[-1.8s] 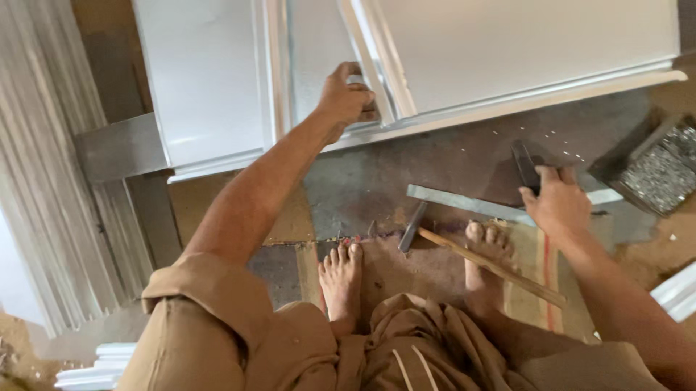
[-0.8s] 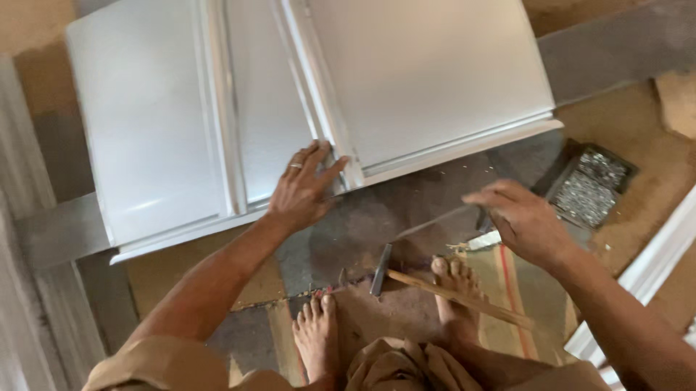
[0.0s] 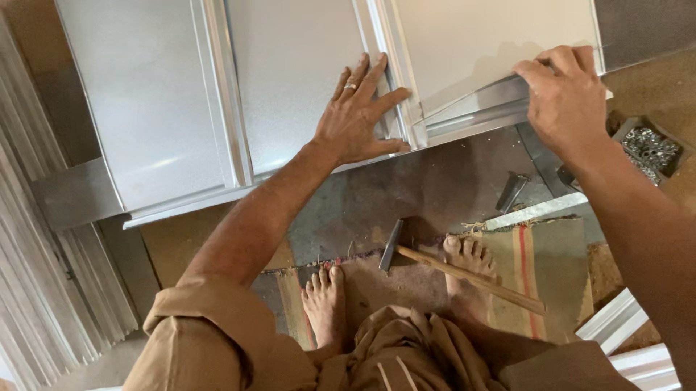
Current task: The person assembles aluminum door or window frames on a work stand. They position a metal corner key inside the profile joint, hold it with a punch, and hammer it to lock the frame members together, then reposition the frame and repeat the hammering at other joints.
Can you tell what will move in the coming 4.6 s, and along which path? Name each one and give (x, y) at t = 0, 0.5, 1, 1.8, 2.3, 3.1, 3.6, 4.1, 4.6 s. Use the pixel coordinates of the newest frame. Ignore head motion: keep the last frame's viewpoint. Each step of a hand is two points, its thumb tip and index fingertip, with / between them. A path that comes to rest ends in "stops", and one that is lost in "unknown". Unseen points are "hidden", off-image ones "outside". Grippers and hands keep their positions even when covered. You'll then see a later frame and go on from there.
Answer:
large sheet-metal panel: (332, 71) (332, 71) (332, 71) (332, 71) (332, 71) (321, 125) (316, 119) (285, 129) (285, 129)
ridged metal rib: (389, 60) (388, 62) (392, 57) (392, 57) (392, 57) (396, 100) (383, 100) (370, 99) (370, 99)
ridged metal rib: (223, 87) (223, 87) (223, 87) (223, 87) (223, 87) (191, 145) (206, 142) (193, 141) (193, 141)
wooden-handled hammer: (448, 269) (448, 269) (448, 269) (448, 269) (448, 269) (448, 269) (436, 265) (470, 236) (472, 135)
flat metal gauge strip: (478, 101) (479, 97) (458, 142) (435, 187) stops
left hand: (406, 154)/(408, 94) (405, 156)/(406, 94) (379, 139)/(400, 97) (377, 152)/(400, 107) (384, 139)/(403, 106) (381, 135)/(399, 82) (395, 142)/(407, 113) (417, 149)/(406, 115) (418, 150)/(407, 114)
right hand: (537, 79)/(520, 77) (537, 77)/(522, 74) (522, 125)/(505, 112) (628, 183)/(629, 177) (660, 200)/(657, 202) (421, 114)/(424, 117) (440, 263)/(454, 247) (486, 243)/(491, 239) (490, 165)/(514, 168)

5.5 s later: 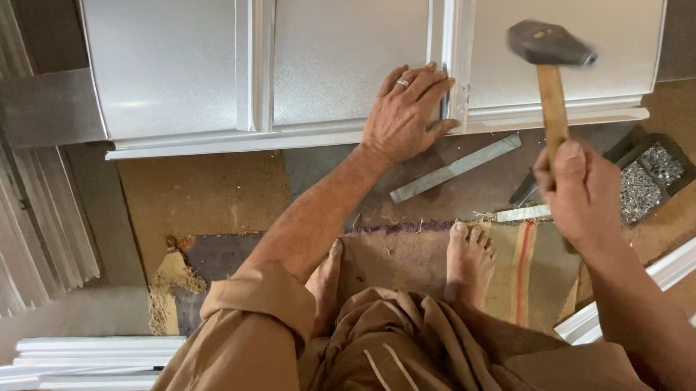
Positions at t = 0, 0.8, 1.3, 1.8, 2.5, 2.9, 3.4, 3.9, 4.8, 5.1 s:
large sheet-metal panel: (370, 54) (370, 54) (370, 54) (370, 54) (370, 54) (379, 59) (390, 68) (389, 63) (384, 12) (384, 12)
ridged metal rib: (451, 49) (451, 49) (451, 49) (451, 49) (451, 49) (451, 49) (474, 70) (471, 72) (450, 7) (450, 7)
ridged metal rib: (254, 60) (254, 60) (254, 60) (254, 60) (254, 60) (254, 60) (243, 64) (246, 63) outside outside
wooden-handled hammer: (554, 109) (648, 189) (591, 144) (464, 266) (464, 266) (464, 266) (464, 266) (464, 266) (468, 179) (482, 123)
short dark steel punch: (525, 190) (525, 190) (525, 190) (525, 190) (445, 168) (387, 133) (387, 122) (391, 125) outside outside
left hand: (458, 127)/(450, 82) (456, 128)/(451, 82) (456, 124)/(450, 81) (447, 127)/(442, 89) (461, 174)/(443, 167) (380, 126)/(379, 117) (374, 123)/(380, 110) (377, 125)/(380, 116) outside outside
right hand: (560, 152)/(549, 169) (584, 185)/(579, 184) (556, 174)/(557, 182) (486, 234)/(491, 249) (501, 196)/(491, 182) (477, 188)/(478, 188) (447, 129)/(450, 125) (449, 123)/(456, 115) (490, 216)/(496, 192) (501, 166)/(507, 133)

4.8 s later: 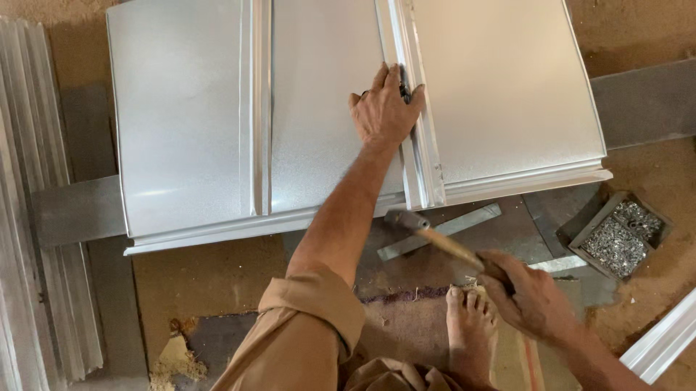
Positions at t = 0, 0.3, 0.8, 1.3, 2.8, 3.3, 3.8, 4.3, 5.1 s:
ridged metal rib: (256, 106) (256, 106) (256, 106) (256, 106) (256, 106) (257, 146) (290, 148) (387, 143) (364, 153)
wooden-handled hammer: (451, 248) (450, 200) (450, 195) (492, 179) (453, 286) (453, 313) stops
short dark steel punch: (403, 89) (403, 89) (402, 90) (371, 84) (294, 133) (324, 153) (352, 173) (381, 193) hidden
flat metal gauge strip: (440, 231) (440, 231) (440, 231) (440, 231) (440, 231) (440, 231) (442, 251) (532, 123) (457, 175)
left hand: (418, 91)/(392, 67) (416, 92)/(391, 69) (415, 90)/(390, 68) (395, 78)/(384, 89) (315, 124)/(300, 132) (271, 149)/(246, 157) (292, 228)/(309, 184) (404, 218)/(404, 163) (390, 224)/(392, 165)
right hand: (482, 281)/(484, 256) (479, 234)/(478, 204) (480, 227)/(478, 200) (510, 220)/(521, 198) (475, 315)/(484, 315) (467, 252)/(471, 234) (465, 254)/(464, 244) (554, 129)/(557, 132) (504, 161)/(499, 155)

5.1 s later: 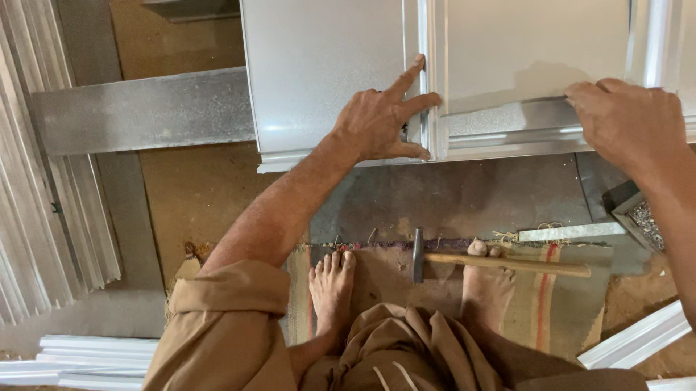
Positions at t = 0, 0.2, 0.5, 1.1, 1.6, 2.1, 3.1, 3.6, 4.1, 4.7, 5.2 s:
large sheet-metal panel: (522, 65) (522, 65) (522, 65) (522, 65) (523, 97) (489, 109) (504, 84) stops
ridged metal rib: (427, 71) (433, 44) (433, 44) (433, 44) (460, 93) (443, 113) (396, 98) stops
wooden-handled hammer: (484, 262) (484, 262) (484, 262) (484, 262) (484, 262) (484, 262) (503, 142) (511, 141) (495, 152) (536, 167) (471, 266)
flat metal gauge strip: (522, 115) (500, 179) (496, 203) stops
left hand: (427, 166)/(439, 98) (427, 164)/(436, 94) (414, 165)/(429, 105) (400, 137)/(435, 99) (418, 115)/(451, 72) (412, 127)/(446, 88) (417, 134)/(436, 106) (419, 131)/(434, 106) (422, 133)/(434, 107) (419, 130)/(432, 104) (376, 129)/(395, 108)
right hand: (579, 104)/(573, 96) (554, 174)/(546, 164) (545, 201)/(531, 195) (479, 198)/(479, 199) (455, 130)/(460, 127) (466, 160)/(469, 162) (529, 175)/(553, 171) (531, 167)/(548, 169) (515, 168)/(542, 175) (524, 201)/(539, 207) (503, 243)/(494, 232)

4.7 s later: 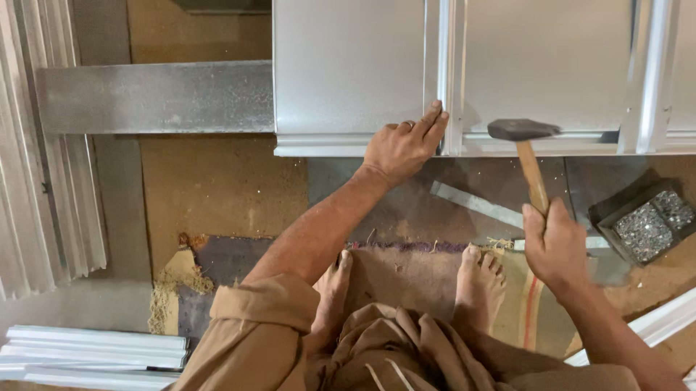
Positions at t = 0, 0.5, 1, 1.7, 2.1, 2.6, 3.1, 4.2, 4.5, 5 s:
large sheet-metal panel: (538, 65) (538, 65) (537, 97) (521, 112) (533, 98) (540, 60) (540, 60) (540, 60) (540, 60) (601, 83)
ridged metal rib: (650, 71) (650, 71) (663, 116) (650, 114) (643, 113) (675, 41) (675, 41) (675, 41) (675, 41) outside
ridged metal rib: (446, 71) (446, 71) (470, 95) (498, 120) (459, 96) (459, 64) (459, 64) (459, 64) (459, 64) (484, 69)
wooden-handled hammer: (533, 179) (466, 271) (466, 271) (466, 271) (464, 269) (465, 235) (486, 156) (533, 143) (568, 201) (452, 287)
short dark steel punch: hidden (385, 123) (379, 126) (368, 133) (362, 160) (440, 44) (441, 41) (414, 104) (388, 78) (521, 131)
left hand: (425, 137)/(440, 114) (385, 134)/(405, 114) (351, 139)/(373, 122) (359, 140)/(363, 118) (365, 162)/(366, 142) (464, 39)/outside (459, 41)/(438, 6) (423, 105)/(422, 89) (393, 81)/(392, 73) (534, 141)/(507, 125)
right hand: (519, 211)/(532, 218) (496, 252)/(487, 242) (468, 211)/(464, 210) (432, 137)/(435, 131) (465, 249)/(477, 255) (492, 261)/(499, 242) (500, 186)/(511, 169) (548, 198)/(567, 203) (555, 200)/(570, 194) (477, 295)/(476, 288)

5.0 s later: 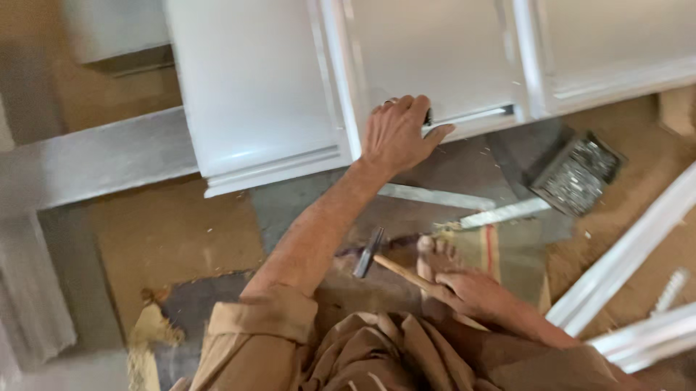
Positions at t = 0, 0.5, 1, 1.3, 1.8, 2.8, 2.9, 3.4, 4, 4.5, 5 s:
large sheet-metal panel: (446, 60) (467, 59) outside outside outside outside outside (282, 12) outside stops
ridged metal rib: (527, 54) (602, 55) outside outside outside outside outside outside outside stops
ridged metal rib: (340, 71) (397, 44) outside outside outside outside outside (181, 10) (157, 6) stops
wooden-handled hammer: (415, 279) (428, 274) (428, 274) (428, 274) (428, 274) (428, 274) (428, 274) (422, 272) (543, 16) (457, 32) (432, 47)
short dark steel punch: (426, 116) (427, 132) (312, 39) (312, 71) (273, 96) (316, 80) (316, 80) (326, 76) (402, 34) (404, 26) (405, 40)
left hand: (439, 123)/(414, 114) (448, 137)/(417, 122) (345, 56)/(306, 45) (335, 79)/(306, 70) (299, 104)/(275, 95) (331, 80)/(312, 70) (333, 82)/(314, 72) (344, 80)/(322, 80) (404, 47)/(403, 22) (406, 43)/(404, 17) (406, 48)/(405, 25)
right hand: (438, 282)/(438, 275) (561, 184)/(571, 174) (612, 197)/(608, 200) (617, 210)/(614, 210) (490, 179)/(497, 183) (402, 61)/(410, 52) (401, 62)/(410, 51) (428, 269)/(443, 264) (502, 125)/(535, 127) (488, 91)/(504, 106) (481, 89)/(495, 100)

